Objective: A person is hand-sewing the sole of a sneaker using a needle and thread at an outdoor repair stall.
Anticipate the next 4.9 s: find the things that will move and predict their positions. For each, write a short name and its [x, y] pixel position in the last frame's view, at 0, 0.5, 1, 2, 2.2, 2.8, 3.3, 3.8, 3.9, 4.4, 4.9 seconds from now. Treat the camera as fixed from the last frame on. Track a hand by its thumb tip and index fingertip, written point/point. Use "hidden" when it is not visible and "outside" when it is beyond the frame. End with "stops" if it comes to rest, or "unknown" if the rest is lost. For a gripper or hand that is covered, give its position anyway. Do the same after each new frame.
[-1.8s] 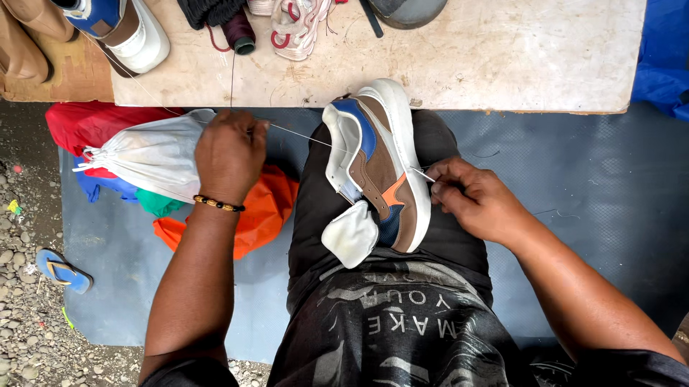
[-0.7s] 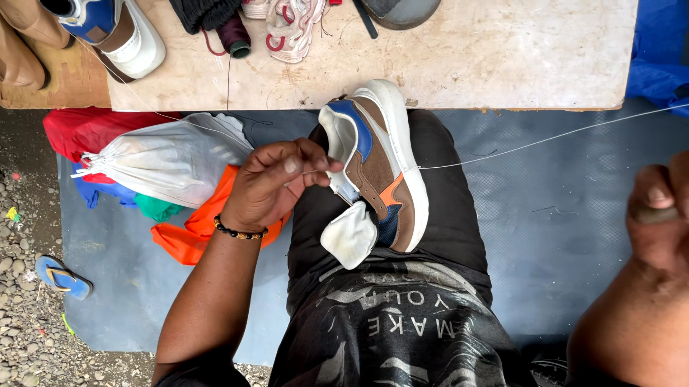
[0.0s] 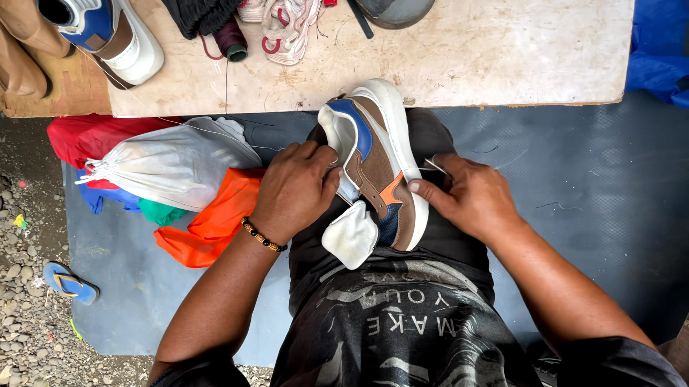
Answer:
brown, blue and orange sneaker with white sole: [377, 170] [373, 167] [386, 207] stops
sewing awl with wooden handle: [439, 169] [432, 169] [394, 229] [275, 296] [277, 305] [279, 297] [288, 287] [283, 295] [290, 316] [288, 299] [328, 261]
white sewing thread: [426, 169] [316, 162] [435, 168] stops
left hand: [339, 169]/[332, 161] [310, 161]/[293, 169] [367, 134]/[363, 115] [443, 95]/[425, 85] [447, 103]/[431, 93] [452, 107]/[436, 97] [451, 112]/[438, 102] [448, 115]/[438, 104] [448, 115]/[436, 103] [445, 109]/[433, 100] [407, 89]/[399, 57]
right hand: [414, 187]/[431, 166] [409, 184]/[427, 179] [407, 242]/[391, 220] [290, 314]/[275, 302] [290, 315]/[273, 304] [290, 315]/[276, 305] [293, 309]/[277, 301] [295, 311]/[280, 304] [297, 321]/[281, 315] [301, 315]/[283, 308] [336, 274]/[321, 259]

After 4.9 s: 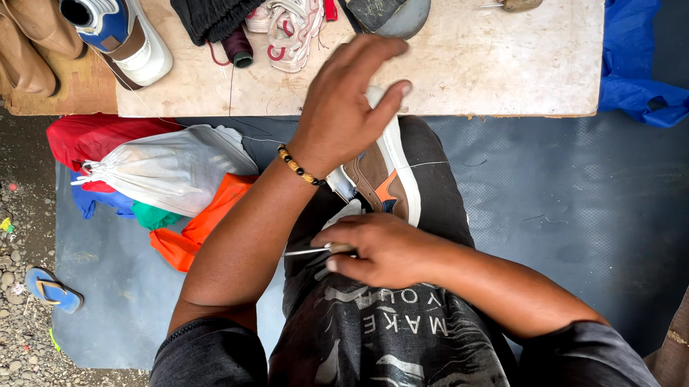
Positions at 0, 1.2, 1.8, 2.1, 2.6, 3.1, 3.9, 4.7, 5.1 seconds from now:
brown, blue and orange sneaker with white sole: [381, 172] [373, 193] [372, 179] [372, 179] [373, 180] [374, 180] [372, 182] stops
sewing awl with wooden handle: [325, 249] [424, 195] [421, 193] [417, 198] [414, 196] [405, 191] [401, 193] [396, 192] [403, 190]
white sewing thread: [428, 163] [428, 163] [428, 163] [428, 163] [428, 163] [428, 163] [428, 163] [428, 163] [324, 144]
left hand: [402, 83]/[395, 56] [373, 189]/[366, 170] [389, 198]/[392, 183] [387, 196]/[391, 182] [388, 196]/[392, 181] [392, 200]/[394, 185] [388, 201]/[393, 184] [388, 201]/[393, 184] [321, 144]/[319, 127]
right hand: [333, 261]/[318, 248] [406, 215]/[415, 202] [425, 199]/[408, 181] [422, 207]/[407, 187] [424, 205]/[406, 187] [424, 200]/[409, 194] [419, 201]/[414, 200] [413, 196]/[417, 197] [409, 192]/[409, 190]

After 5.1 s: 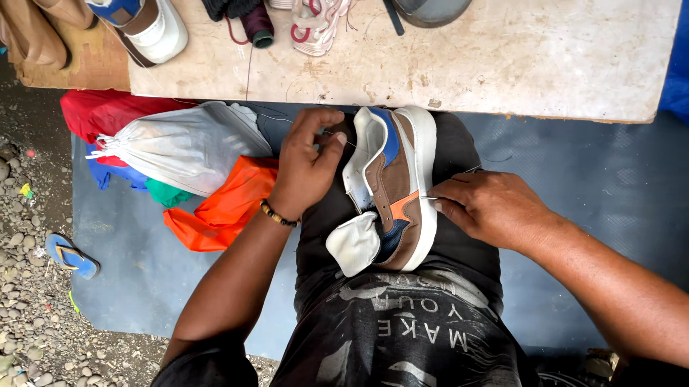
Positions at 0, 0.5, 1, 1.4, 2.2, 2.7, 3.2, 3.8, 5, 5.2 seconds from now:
sewing awl with wooden handle: [431, 197] [433, 196] [431, 199] [432, 199] [478, 206] [445, 192] [460, 202] [451, 193] [508, 183] [455, 214]
white sewing thread: [349, 143] [327, 179] [334, 152] [345, 135] [450, 200] [431, 191] [446, 193] [339, 178] [453, 176] [459, 189]
left hand: [344, 140]/[343, 121] [328, 163]/[330, 166] [324, 135]/[330, 137] [389, 182]/[394, 188] [378, 181]/[378, 179] [343, 163]/[346, 150] [355, 172]/[356, 169] [340, 186]/[342, 179] [367, 151]/[364, 139] [403, 203]/[408, 186]
right hand: [438, 199]/[436, 196] [440, 201]/[434, 192] [440, 202]/[440, 198] [433, 205]/[438, 200] [477, 208]/[470, 226] [454, 196]/[446, 190] [474, 207]/[465, 205] [448, 203]/[450, 186] [506, 195]/[489, 180] [456, 222]/[443, 194]

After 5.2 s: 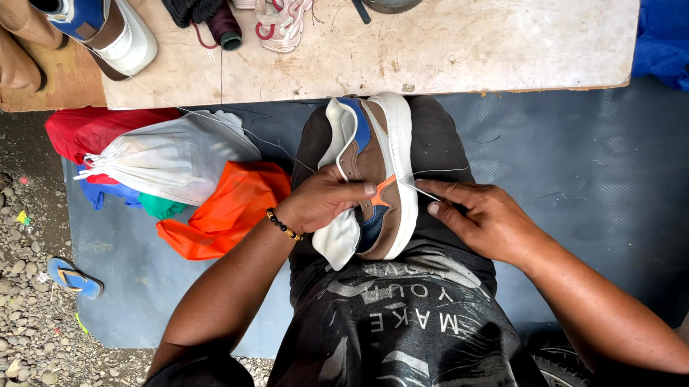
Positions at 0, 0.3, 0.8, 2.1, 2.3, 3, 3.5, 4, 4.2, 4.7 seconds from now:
sewing awl with wooden handle: [431, 196] [422, 194] [413, 188] [410, 187] [401, 186] [411, 188] [407, 188] [437, 173] [424, 180] [422, 177]
white sewing thread: [436, 170] [436, 170] [436, 170] [436, 170] [436, 170] [298, 191] [299, 169] [419, 173] [300, 172] [293, 170]
left hand: [380, 189]/[384, 173] [380, 194]/[387, 176] [380, 194]/[387, 177] [384, 198]/[390, 181] [383, 199]/[390, 182] [279, 196]/[284, 194] [361, 193]/[375, 192] [356, 195]/[370, 190] [352, 190]/[359, 184] [256, 165]/[257, 153]
right hand: [432, 204]/[417, 176] [429, 202]/[410, 180] [434, 197]/[411, 184] [425, 194]/[424, 195] [416, 193]/[418, 193] [418, 190]/[419, 187] [410, 189]/[416, 184] [415, 190]/[455, 181] [433, 190]/[438, 194] [430, 184]/[421, 175]

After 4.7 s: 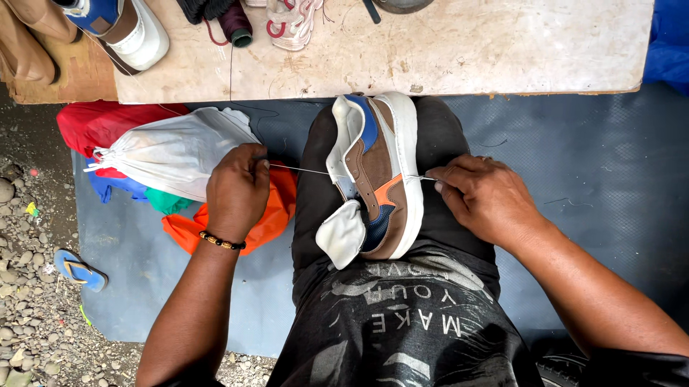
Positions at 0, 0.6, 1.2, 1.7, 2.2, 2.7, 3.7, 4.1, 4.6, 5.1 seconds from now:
brown, blue and orange sneaker with white sole: [377, 175] [377, 175] [377, 175] [377, 176] [377, 176] [379, 177] [380, 177] [380, 177] [379, 176] [391, 178]
sewing awl with wooden handle: [430, 178] [439, 189] [432, 181] [430, 188] [486, 170] [432, 203] [428, 197] [417, 194] [409, 187] [435, 179]
white sewing thread: [301, 169] [330, 181] [314, 185] [432, 172] [437, 176] [307, 169] stops
left hand: [264, 163]/[265, 152] [322, 183]/[322, 181] [319, 197]/[320, 192] [333, 186]/[320, 175] [328, 170]/[319, 155] [384, 197]/[391, 176] [391, 201]/[398, 183] [392, 204]/[399, 186] [398, 203]/[405, 184] [388, 176]/[380, 166]
right hand: [438, 186]/[428, 177] [452, 195]/[442, 191] [433, 191]/[430, 170] [407, 199]/[431, 185] [451, 177]/[453, 167] [437, 215]/[420, 189] [444, 210]/[421, 191] [438, 202]/[421, 196] [423, 200]/[422, 199] [441, 183]/[437, 184]

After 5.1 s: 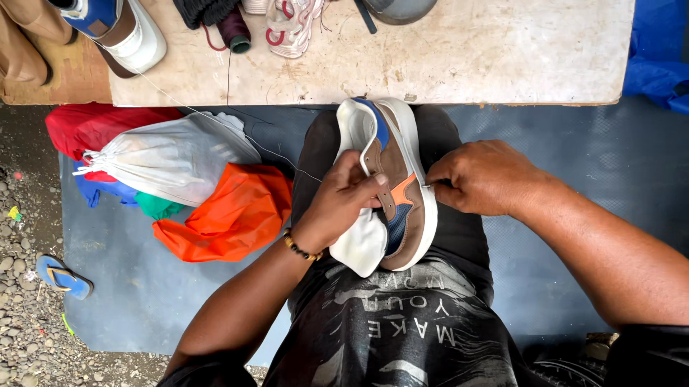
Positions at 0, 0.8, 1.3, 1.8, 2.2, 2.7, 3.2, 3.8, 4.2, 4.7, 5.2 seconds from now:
sewing awl with wooden handle: [430, 184] [424, 188] [445, 190] [448, 188] [455, 188] [442, 187] [441, 191] [440, 195] [454, 183] [443, 206] [441, 204]
white sewing thread: [301, 171] [294, 181] [310, 181] [309, 181] [328, 167] [428, 186] [466, 173] [320, 175] [325, 166] [449, 186] [449, 186]
left hand: [384, 180]/[377, 171] [368, 185]/[375, 185] [380, 196]/[395, 189] [378, 190]/[381, 190] [312, 166]/[315, 157] [332, 186]/[334, 180] [290, 195]/[294, 206] [329, 180]/[305, 186] [327, 171]/[322, 154] [389, 202]/[398, 189] [395, 200]/[399, 191]
right hand: [435, 187]/[432, 189] [427, 191]/[430, 185] [427, 198]/[456, 194] [435, 201]/[443, 201] [465, 197]/[450, 198] [449, 189]/[442, 182] unknown

